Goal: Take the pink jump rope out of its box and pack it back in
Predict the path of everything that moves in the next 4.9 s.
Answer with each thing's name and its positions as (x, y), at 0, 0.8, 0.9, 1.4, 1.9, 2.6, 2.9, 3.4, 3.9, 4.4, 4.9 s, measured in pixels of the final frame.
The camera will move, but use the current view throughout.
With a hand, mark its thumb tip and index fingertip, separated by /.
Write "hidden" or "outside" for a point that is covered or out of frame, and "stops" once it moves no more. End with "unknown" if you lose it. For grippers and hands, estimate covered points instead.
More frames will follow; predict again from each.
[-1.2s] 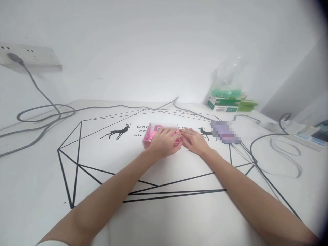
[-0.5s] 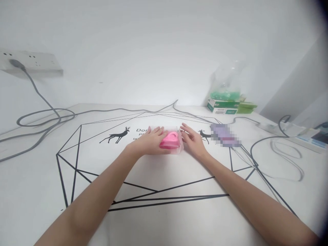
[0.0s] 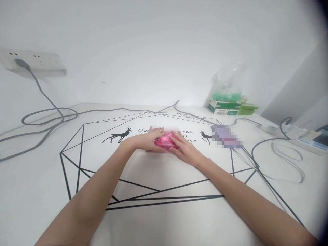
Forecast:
left hand: (166, 151)/(166, 131) (164, 139)/(164, 136) (164, 140)/(165, 139) (158, 144)/(160, 139) (163, 147)/(162, 140) (164, 149)/(163, 138) (156, 140)/(156, 131) (151, 146)/(151, 138) (152, 146)/(152, 140) (151, 142)/(155, 136) (154, 147)/(163, 141)
right hand: (171, 150)/(168, 135) (174, 147)/(171, 138) (173, 148)/(171, 138) (165, 159)/(162, 146) (170, 149)/(170, 139) (173, 147)/(171, 137) (185, 139)/(182, 135) (184, 144)/(182, 139) (184, 145)/(182, 139) (184, 143)/(178, 136) (180, 149)/(175, 139)

